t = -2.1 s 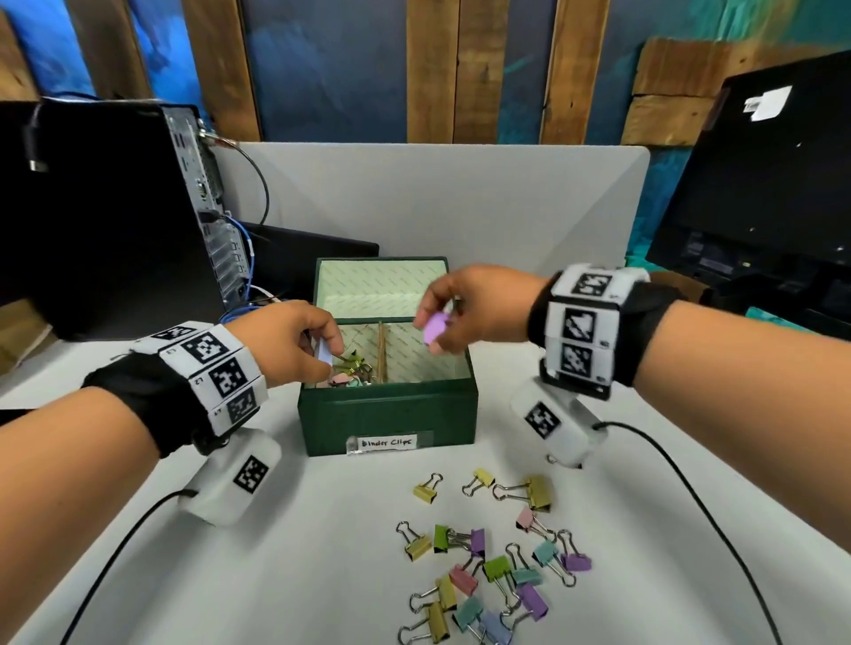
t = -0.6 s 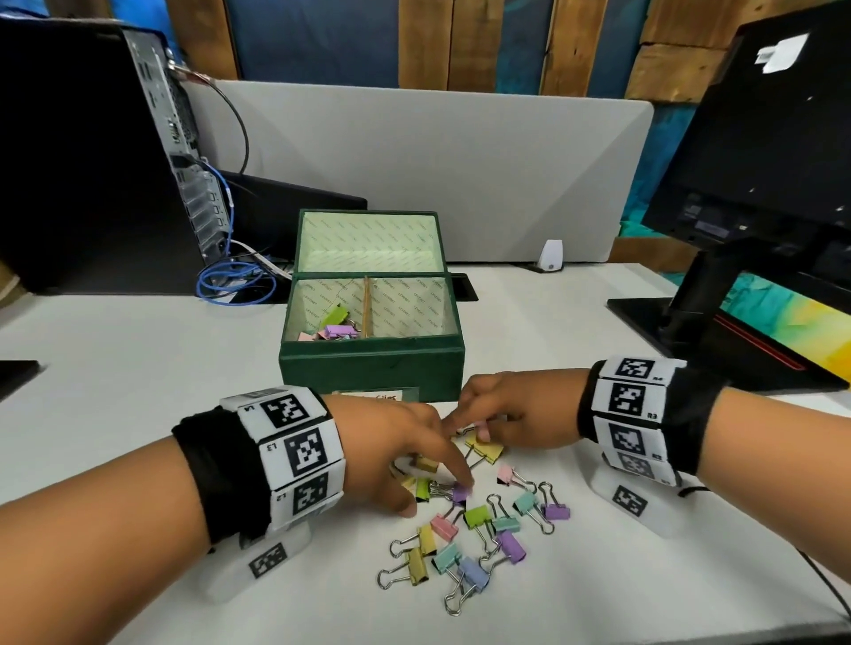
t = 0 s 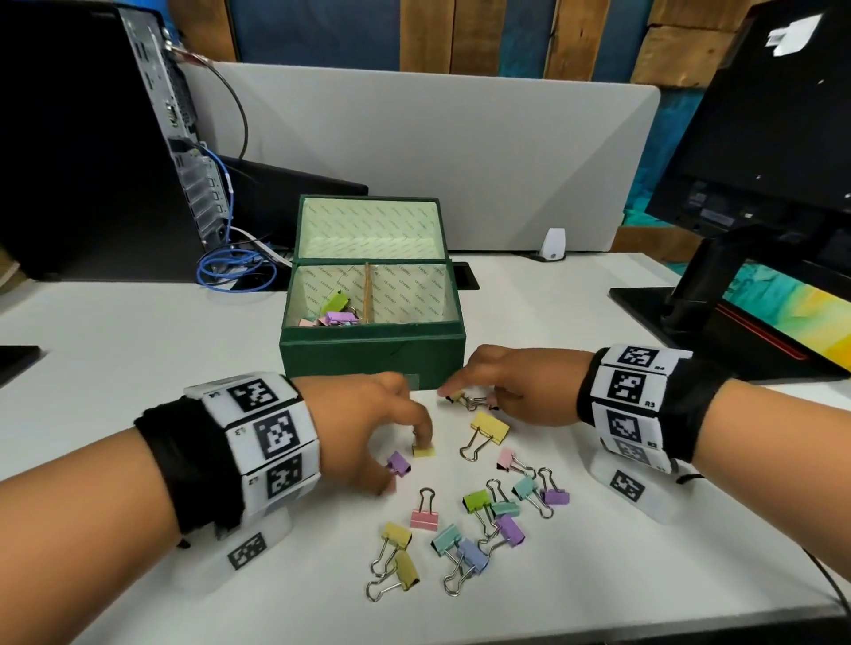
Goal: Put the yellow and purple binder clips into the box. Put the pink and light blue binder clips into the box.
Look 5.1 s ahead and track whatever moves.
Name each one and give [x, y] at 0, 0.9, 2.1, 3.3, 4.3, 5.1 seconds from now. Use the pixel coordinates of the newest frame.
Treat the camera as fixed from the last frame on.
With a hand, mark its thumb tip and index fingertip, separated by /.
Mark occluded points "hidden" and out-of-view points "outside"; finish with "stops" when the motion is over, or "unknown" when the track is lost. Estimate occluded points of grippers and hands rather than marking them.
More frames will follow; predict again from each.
small yellow binder clip: [461, 398] [498, 398] hidden hidden hidden hidden
small yellow binder clip: [423, 450] [397, 442] hidden hidden hidden hidden
pink binder clip: [424, 517] [424, 517] [424, 517] [424, 517] [424, 517] [423, 476]
light blue binder clip: [505, 508] [505, 508] [505, 508] [505, 508] [505, 508] [471, 474]
light blue binder clip: [525, 489] [525, 489] [525, 489] [525, 489] [525, 489] [501, 468]
purple binder clip: [556, 496] [556, 496] [556, 496] [546, 473] hidden hidden
green binder clip: [477, 501] [477, 501] [477, 501] [477, 501] [477, 501] [450, 467]
purple binder clip: [509, 532] [509, 532] [509, 532] [509, 532] [490, 490] [447, 534]
left hand: [406, 483]/[441, 443] [414, 488]/[431, 446] [378, 435]/[385, 425] [426, 583]/[454, 442] [457, 545]/[449, 460] [436, 487]/[445, 441]
right hand: [487, 393]/[436, 389] [501, 412]/[488, 414] [543, 513]/[487, 471] [535, 504]/[472, 447] [474, 524]/[446, 449] [459, 510]/[441, 453]

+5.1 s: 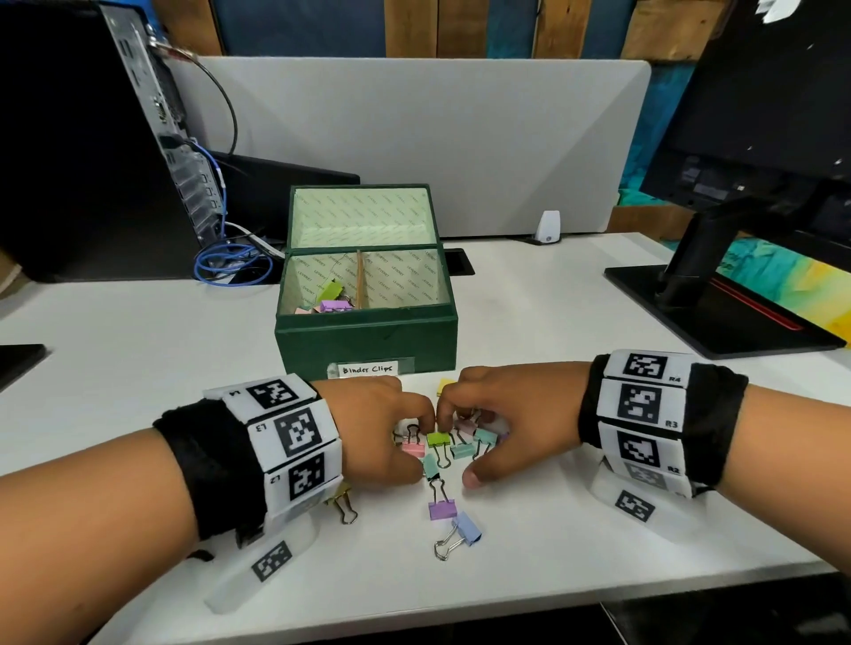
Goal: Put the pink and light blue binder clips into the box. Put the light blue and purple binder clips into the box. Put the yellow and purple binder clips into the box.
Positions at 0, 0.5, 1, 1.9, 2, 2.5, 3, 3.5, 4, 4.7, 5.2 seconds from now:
pink binder clip: [414, 450] [400, 447] [385, 374] [357, 238] [379, 223] hidden hidden hidden hidden hidden hidden
light blue binder clip: [464, 450] [485, 443] [492, 430] [408, 263] hidden hidden hidden hidden hidden hidden hidden
light blue binder clip: [485, 436] hidden hidden [521, 451] [521, 451] [521, 451] [504, 442] [503, 428] [423, 232] hidden hidden
purple binder clip: hidden hidden [542, 455] [542, 455] [542, 455] [542, 455] [520, 446] hidden hidden hidden hidden
green binder clip: [439, 440] [468, 455] [474, 470] [474, 470] [474, 470] [474, 470] [474, 470] [474, 470] [474, 470] [474, 470] [492, 443]
purple binder clip: [443, 508] [443, 508] [443, 508] [443, 508] [443, 508] [443, 508] [443, 508] [443, 508] [443, 508] [443, 508] [485, 451]
blue binder clip: [465, 531] [465, 531] [465, 531] [465, 531] [465, 531] [465, 531] [465, 531] [465, 531] [465, 531] [465, 531] [484, 456]
teal binder clip: [431, 467] [431, 467] [431, 467] [431, 467] [431, 467] [431, 467] [431, 467] [412, 474] [399, 478] [382, 265] [397, 276]
yellow binder clip: [340, 499] [340, 499] [340, 499] [340, 499] [340, 499] [340, 499] [366, 487] hidden hidden hidden hidden
left hand: [432, 464]/[441, 421] [406, 453]/[414, 442] [385, 451]/[393, 437] [372, 265]/[369, 248] [389, 246]/[385, 229] [413, 312]/[421, 288] [380, 496]/[440, 437] [413, 477]/[444, 453] [400, 470]/[398, 462] [389, 273]/[384, 262] [397, 284]/[399, 272]
right hand: [454, 484]/[436, 431] [480, 464]/[453, 443] [488, 449]/[475, 433] [418, 268]/[398, 261] [430, 277]/[407, 271] [536, 474]/[487, 435] [516, 449]/[476, 440] [511, 436]/[481, 427] [427, 249]/[413, 223] [492, 529]/[411, 496] [495, 467]/[462, 466]

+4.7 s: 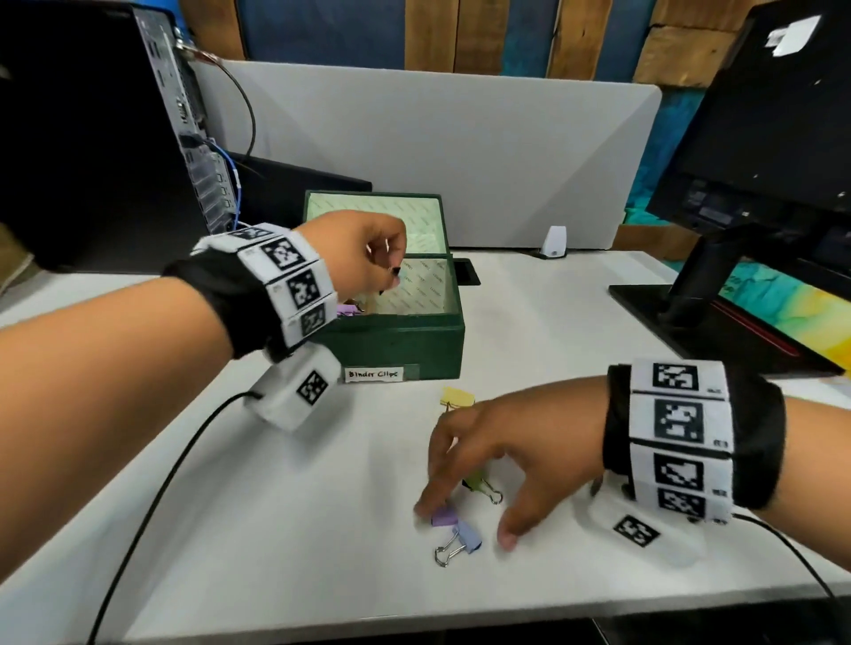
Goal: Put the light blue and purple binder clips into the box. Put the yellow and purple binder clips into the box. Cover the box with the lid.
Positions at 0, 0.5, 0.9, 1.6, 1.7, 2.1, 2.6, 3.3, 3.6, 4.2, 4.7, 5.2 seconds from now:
large yellow binder clip: [457, 399] [457, 399] [457, 399] [404, 423] [404, 409] [327, 222] [336, 305] [336, 305] [336, 305] hidden hidden hidden
green binder clip: [476, 481] [494, 452] [512, 446] [542, 434] [537, 438] hidden hidden hidden hidden hidden hidden hidden
purple binder clip: [444, 515] [487, 460] [517, 423] [557, 387] [551, 403] hidden hidden hidden hidden hidden hidden hidden
blue binder clip: [465, 537] [486, 465] hidden hidden hidden hidden hidden hidden hidden hidden hidden hidden
green box lid: [388, 217] [388, 217] [388, 217] [388, 217] [388, 217] [388, 217] [388, 217] [388, 217] [380, 236] [378, 290] [382, 280] [383, 253]
left hand: [401, 281]/[396, 270] [407, 291]/[410, 280] [434, 308]/[453, 286] [445, 410]/[449, 398] [449, 394]/[456, 382] [360, 197]/[344, 191] [313, 306]/[318, 242] [308, 328]/[312, 264] [323, 332]/[314, 262] [226, 214]/[270, 223] [327, 276]/[317, 240] [328, 257]/[333, 224]
right hand: [493, 537]/[414, 501] [497, 476]/[464, 474] [518, 450]/[509, 444] [543, 421]/[547, 408] [535, 447]/[545, 423] [532, 420]/[542, 398] [497, 307]/[513, 291] [438, 240]/[444, 233] [432, 248]/[452, 241] [442, 231]/[439, 212] [441, 315]/[430, 260] [439, 295]/[434, 242]

